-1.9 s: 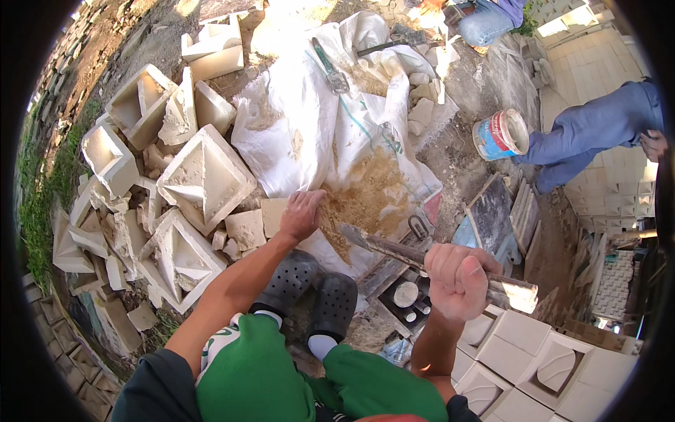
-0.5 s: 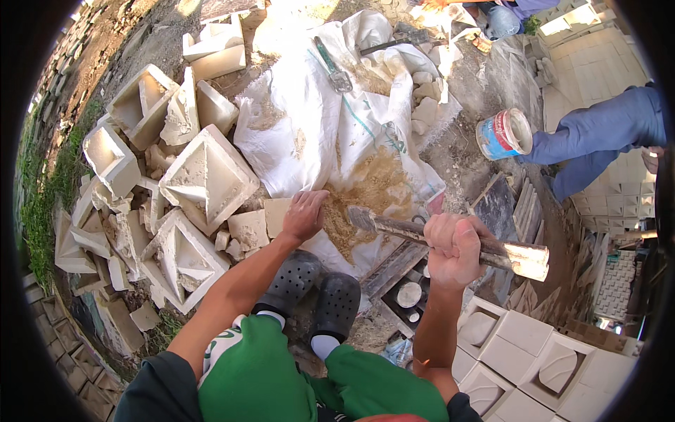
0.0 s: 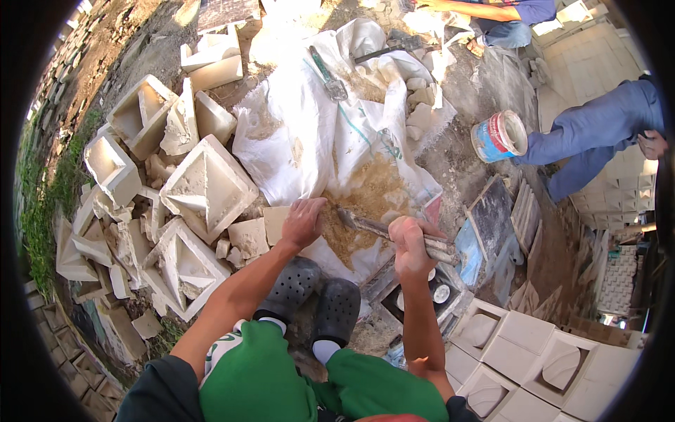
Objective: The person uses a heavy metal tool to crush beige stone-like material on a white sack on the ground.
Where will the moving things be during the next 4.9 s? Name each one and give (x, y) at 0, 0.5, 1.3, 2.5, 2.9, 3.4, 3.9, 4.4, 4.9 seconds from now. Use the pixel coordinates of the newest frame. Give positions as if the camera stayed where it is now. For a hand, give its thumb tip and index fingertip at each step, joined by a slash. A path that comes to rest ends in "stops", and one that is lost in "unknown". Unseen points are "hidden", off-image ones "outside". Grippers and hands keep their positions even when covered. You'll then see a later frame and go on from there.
heavy metal bar with a flat chisel tip: (399, 234) (386, 229) (383, 226) (373, 225) (380, 216) (383, 214) (381, 215) (387, 220) (395, 228)
right hand: (409, 222)/(405, 238) (375, 222)/(384, 238) (376, 212)/(379, 227) (352, 207)/(357, 219) (362, 200)/(360, 215) (367, 198)/(366, 214) (372, 198)/(370, 212) (388, 203)/(384, 220) (400, 210)/(396, 229)

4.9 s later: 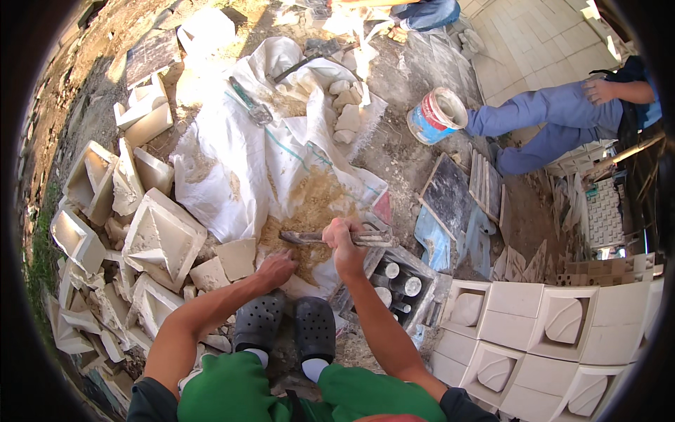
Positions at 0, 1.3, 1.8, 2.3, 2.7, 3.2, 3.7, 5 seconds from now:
heavy metal bar with a flat chisel tip: (336, 238) (333, 245) (378, 251) (331, 261) (342, 273) (366, 279) (375, 268) (381, 230)
left hand: (291, 269)/(290, 268) (285, 256)/(285, 254) (304, 283)/(289, 257) (273, 247)/(270, 233) (259, 244)/(258, 229) (262, 245)/(258, 231) stops
right hand: (337, 220)/(338, 240) (333, 229)/(331, 247) (395, 237)/(396, 265) (329, 254)/(338, 270) (345, 264)/(352, 281) (381, 270)/(384, 290) (385, 253)/(385, 272) (389, 202)/(393, 228)

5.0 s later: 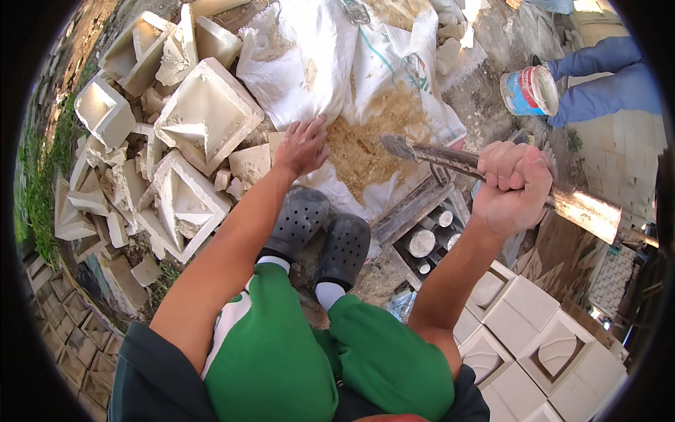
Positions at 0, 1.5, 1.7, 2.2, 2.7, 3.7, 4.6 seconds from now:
heavy metal bar with a flat chisel tip: (496, 176) (450, 187) (444, 184) (448, 163) (427, 182) (471, 178) (409, 163)
right hand: (516, 151)/(508, 180) (467, 169)/(458, 189) (465, 171)/(458, 192) (449, 145)/(447, 163) (432, 163)/(431, 185) (470, 146)/(464, 178) (395, 144)/(393, 159)

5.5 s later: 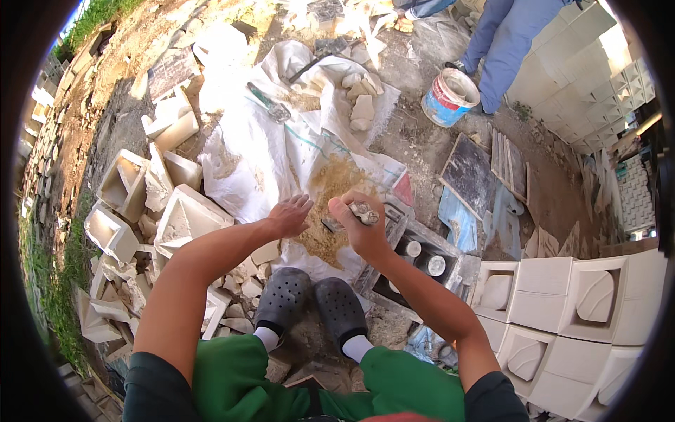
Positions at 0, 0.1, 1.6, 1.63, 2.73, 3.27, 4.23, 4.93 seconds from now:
heavy metal bar with a flat chisel tip: (353, 214) (359, 214) (373, 215) (380, 214) (337, 231) (336, 217) (378, 225) (374, 237)
left hand: (309, 232)/(311, 207) (311, 236)/(313, 208) (299, 228)/(305, 215) (300, 228)/(305, 215) (301, 215)/(306, 209) (305, 213)/(303, 214) (299, 212)/(305, 206) (301, 209)/(310, 201)
right hand: (333, 207)/(340, 217) (345, 200)/(350, 216) (373, 204)/(378, 219) (378, 204)/(383, 220) (322, 225)/(333, 236) (327, 211)/(336, 221) (370, 222)/(388, 238) (361, 233)/(376, 247)

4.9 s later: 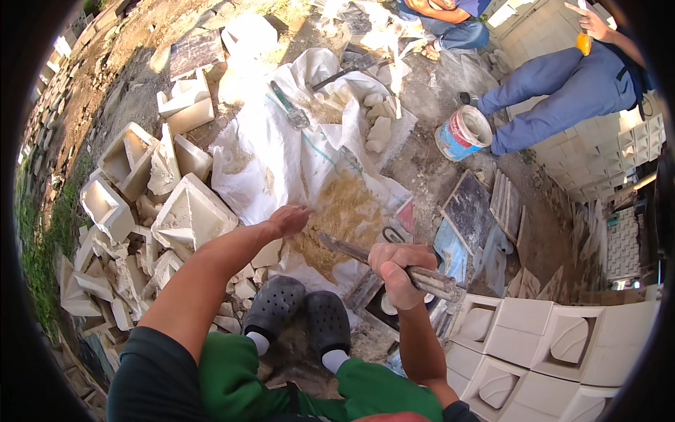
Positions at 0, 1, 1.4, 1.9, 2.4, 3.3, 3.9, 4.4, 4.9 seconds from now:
heavy metal bar with a flat chisel tip: (390, 265) (360, 240) (380, 252) (415, 222) (402, 217) (384, 223) (382, 221) (400, 221) (368, 234)
left hand: (304, 217)/(314, 211) (296, 217)/(309, 204) (296, 225)/(311, 212) (296, 224)/(309, 216) (304, 227)/(316, 220) (301, 231)/(310, 226) (297, 234)/(305, 227) (304, 247)/(302, 245) (313, 232)/(310, 230)
right hand: (379, 260)/(389, 274) (356, 236)/(363, 248) (375, 246)/(382, 260) (415, 201)/(422, 226) (407, 196)/(413, 217) (383, 204)/(389, 225) (381, 200)/(389, 221) (396, 201)/(401, 219) (367, 217)/(373, 232)

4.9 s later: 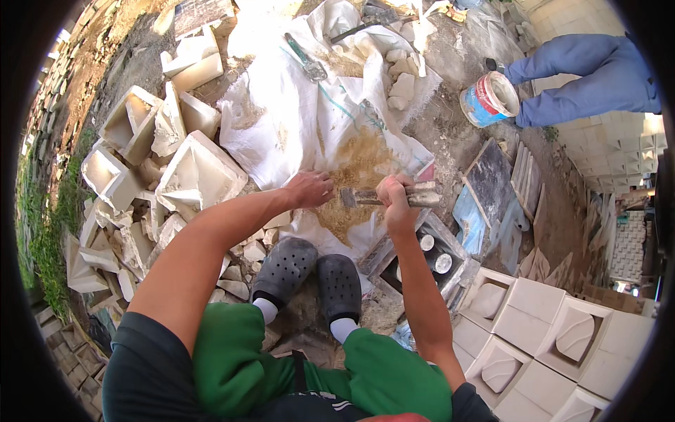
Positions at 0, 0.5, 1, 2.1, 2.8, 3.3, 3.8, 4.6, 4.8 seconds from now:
heavy metal bar with a flat chisel tip: (390, 196) (460, 186) (434, 178) (428, 234) (404, 212) (447, 208) (410, 188) (443, 193) (385, 188)
left hand: (328, 191)/(325, 187) (312, 182)/(315, 179) (313, 180)/(317, 178) (323, 200)/(327, 194) (322, 190)/(323, 192) (321, 175)/(325, 175) (322, 177)/(323, 177) (318, 175)/(320, 173) (322, 176)/(327, 171)
right hand: (390, 178)/(395, 195) (480, 158)/(480, 188) (440, 149)/(447, 175) (448, 226)/(445, 241) (411, 197)/(414, 215) (470, 187)/(463, 213) (419, 168)/(422, 188) (450, 167)/(451, 193) (387, 170)/(390, 188)

